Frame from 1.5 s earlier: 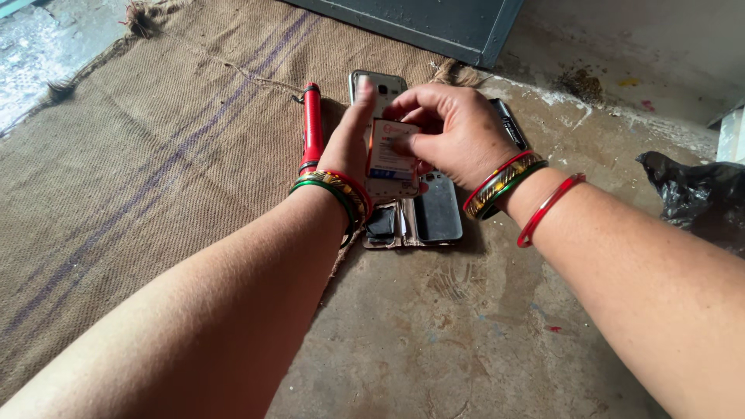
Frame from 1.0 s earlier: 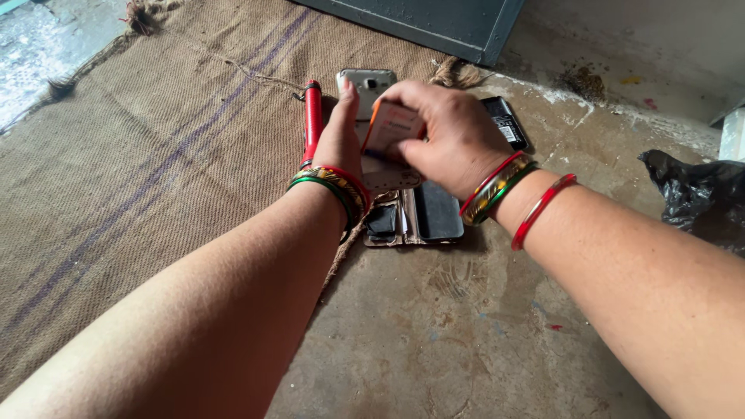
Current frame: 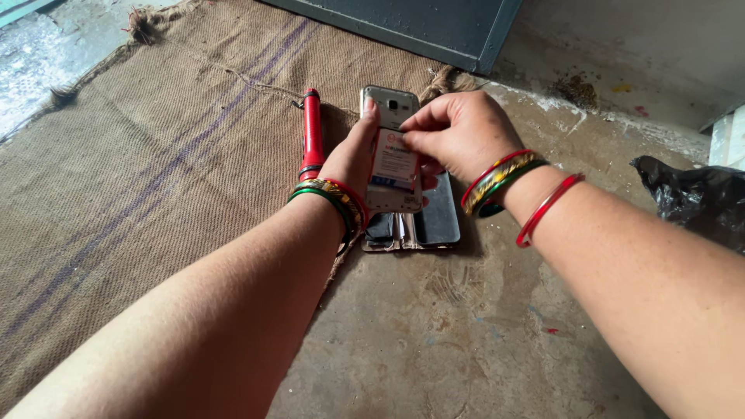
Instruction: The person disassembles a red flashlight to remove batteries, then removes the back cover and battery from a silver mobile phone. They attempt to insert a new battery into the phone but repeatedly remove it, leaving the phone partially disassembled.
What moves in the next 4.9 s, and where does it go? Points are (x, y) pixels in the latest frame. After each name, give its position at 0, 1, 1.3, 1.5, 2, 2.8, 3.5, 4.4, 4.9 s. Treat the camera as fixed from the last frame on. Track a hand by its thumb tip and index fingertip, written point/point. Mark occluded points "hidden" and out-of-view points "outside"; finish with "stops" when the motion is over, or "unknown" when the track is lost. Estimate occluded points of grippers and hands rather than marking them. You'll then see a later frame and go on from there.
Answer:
silver mobile phone: (391, 147) (386, 143) (377, 155) (367, 144) (372, 131) (368, 146) (379, 156) (381, 160) (384, 164)
white and orange phone battery: (395, 159) (400, 182) (402, 191) (396, 172) (421, 148) (383, 165) (388, 168) stops
left hand: (367, 98)/(421, 129) (377, 108)/(403, 133) (348, 111)/(382, 128) (338, 109)/(367, 125) (390, 125)/(379, 120) (351, 113)/(369, 122) (361, 119)/(395, 136) (367, 130)/(400, 147) (375, 137)/(406, 154)
right hand: (407, 138)/(405, 133) (405, 156)/(401, 146) (391, 173)/(390, 144) (382, 161)/(410, 142) (431, 137)/(427, 126) (386, 187)/(371, 134) (392, 184)/(380, 153) (391, 178)/(386, 156) (393, 185)/(389, 162)

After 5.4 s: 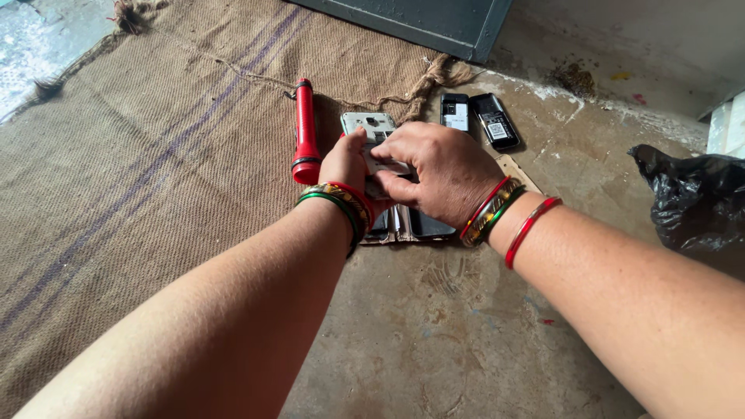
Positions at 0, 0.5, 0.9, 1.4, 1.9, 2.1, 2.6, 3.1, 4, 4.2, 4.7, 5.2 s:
silver mobile phone: (374, 156) (375, 154) (377, 128) (375, 86) (388, 46) (395, 55) (407, 20) (398, 30) (392, 41) (408, 60) (404, 67) (389, 70)
white and orange phone battery: (382, 164) (380, 164) (383, 140) (383, 102) (389, 66) (393, 74) (415, 42) (401, 51) (386, 49) (400, 44) (394, 56) (404, 69)
left hand: (362, 130)/(388, 142) (363, 126)/(391, 138) (339, 98)/(397, 117) (381, 55)/(399, 77) (337, 11)/(423, 31) (348, 18)/(404, 43) (414, 14)/(409, 11) (345, 1)/(424, 11) (355, 5)/(407, 25) (372, 17)/(419, 31) (370, 25)/(416, 39) (368, 39)/(412, 54)
right hand: (380, 178)/(378, 156) (386, 183)/(383, 153) (399, 161)/(394, 114) (394, 118)/(384, 74) (414, 100)/(398, 24) (404, 105)/(399, 36) (415, 81)/(419, 8) (413, 87)/(416, 5) (415, 61)/(409, 33) (449, 44)/(420, 24) (424, 54)/(395, 42) (410, 58)/(403, 24)

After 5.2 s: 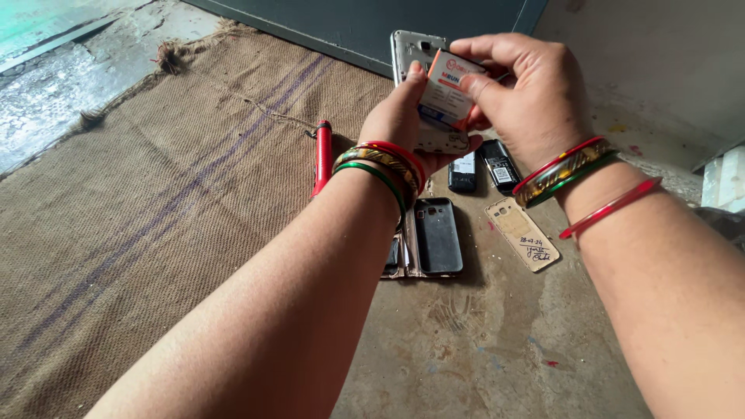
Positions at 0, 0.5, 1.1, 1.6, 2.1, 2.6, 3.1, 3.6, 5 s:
silver mobile phone: (430, 93) (437, 98) (429, 108) (440, 119) (434, 126) (432, 119) (414, 118) (417, 126) (423, 125)
white and orange phone battery: (449, 90) (453, 95) (442, 121) (456, 114) (455, 119) (449, 117) (427, 124) (430, 127) (453, 118)
left hand: (414, 63)/(451, 80) (423, 69)/(457, 93) (392, 72)/(450, 100) (428, 92)/(458, 105) (424, 100)/(456, 111) (422, 100)/(447, 108) (396, 94)/(439, 105) (405, 105)/(443, 113) (435, 115)/(441, 119)
right hand: (456, 81)/(452, 50) (441, 117)/(436, 72) (438, 143)/(414, 88) (461, 102)/(466, 82) (461, 104)/(460, 83) (461, 100)/(455, 81) (445, 108)/(436, 88) (428, 164)/(423, 101) (443, 156)/(456, 101)

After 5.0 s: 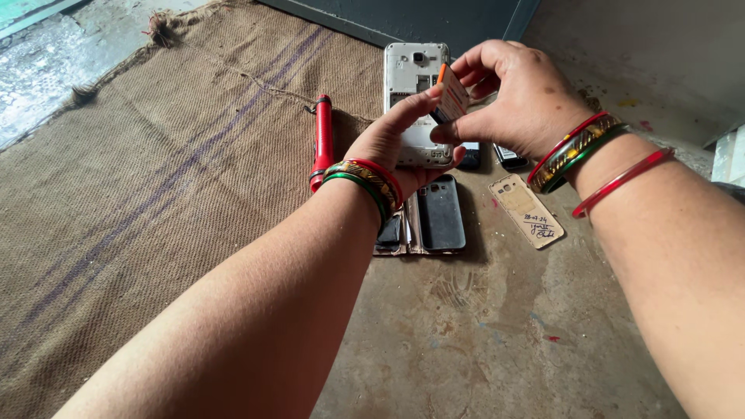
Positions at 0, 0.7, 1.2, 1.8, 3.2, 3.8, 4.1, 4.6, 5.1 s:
silver mobile phone: (418, 105) (423, 106) (408, 110) (411, 117) (408, 134) (409, 129) (417, 128) (416, 152) (425, 159)
white and orange phone battery: (449, 97) (435, 90) (424, 127) (416, 129) (414, 139) (412, 136) (422, 137) (419, 157) (430, 166)
left hand: (430, 94)/(437, 98) (390, 73)/(435, 91) (377, 87)/(429, 94) (378, 92)/(430, 102) (377, 109)/(419, 116) (386, 101)/(418, 112) (401, 99)/(425, 112) (394, 123)/(424, 136) (410, 128)/(434, 142)
right hand: (438, 137)/(452, 79) (430, 132)/(431, 67) (423, 159)/(409, 111) (416, 161)/(406, 117) (411, 154)/(403, 126) (414, 163)/(416, 117) (420, 161)/(421, 102) (420, 177)/(416, 136) (433, 185)/(427, 151)

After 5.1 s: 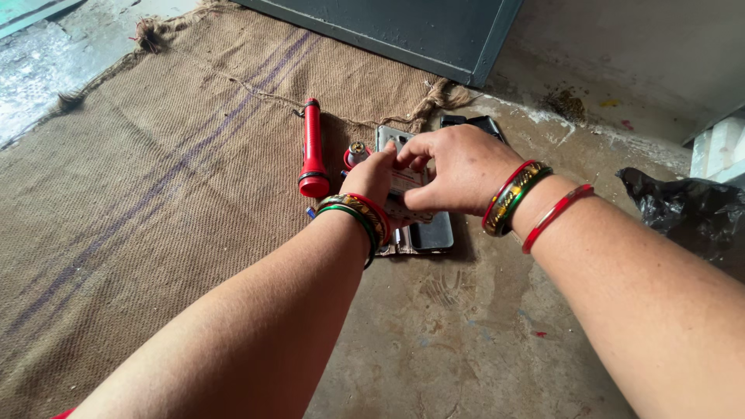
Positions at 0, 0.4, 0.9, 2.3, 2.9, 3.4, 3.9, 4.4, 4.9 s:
silver mobile phone: (405, 172) (402, 160) (405, 159) (395, 162) (390, 157) (390, 159) (392, 158) (408, 150) (408, 154)
white and orange phone battery: (407, 182) (404, 171) (404, 170) (396, 176) (399, 159) (394, 161) (395, 165) (411, 167) (411, 162)
left hand: (389, 142)/(413, 155) (389, 129)/(413, 141) (379, 126)/(416, 144) (376, 137)/(405, 151) (375, 133)/(409, 139) (371, 130)/(396, 139) (374, 127)/(397, 139) (403, 131)/(409, 132) (409, 140)/(399, 132)
right hand: (411, 201)/(405, 167) (415, 196)/(403, 149) (406, 191)/(391, 151) (400, 194)/(398, 171) (400, 146)/(388, 137) (392, 181)/(388, 138) (394, 175)/(391, 142) (420, 141)/(433, 128) (426, 137)/(426, 141)

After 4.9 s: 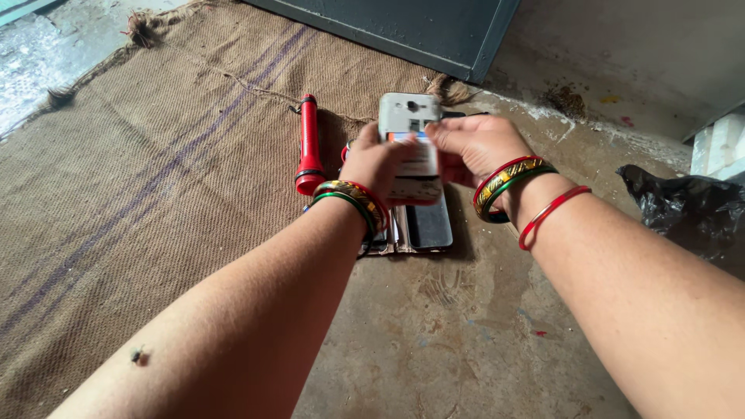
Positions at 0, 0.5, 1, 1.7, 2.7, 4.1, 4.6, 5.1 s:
silver mobile phone: (411, 149) (401, 122) (396, 120) (388, 122) (321, 73) (350, 83) (349, 104) (331, 116)
white and orange phone battery: (413, 156) (405, 129) (401, 136) (393, 135) (324, 79) (393, 84) (371, 101) (338, 126)
left hand: (412, 135)/(402, 126) (404, 101)/(396, 104) (355, 87)/(409, 102) (353, 65)/(410, 95) (264, 47)/(337, 50) (343, 46)/(373, 73) (331, 63)/(360, 79) (302, 76)/(340, 89)
right hand: (429, 131)/(429, 135) (434, 117)/(430, 116) (428, 127)/(420, 120) (416, 122)/(413, 121) (350, 89)/(341, 61) (391, 93)/(396, 58) (376, 102)/(368, 75) (349, 152)/(350, 122)

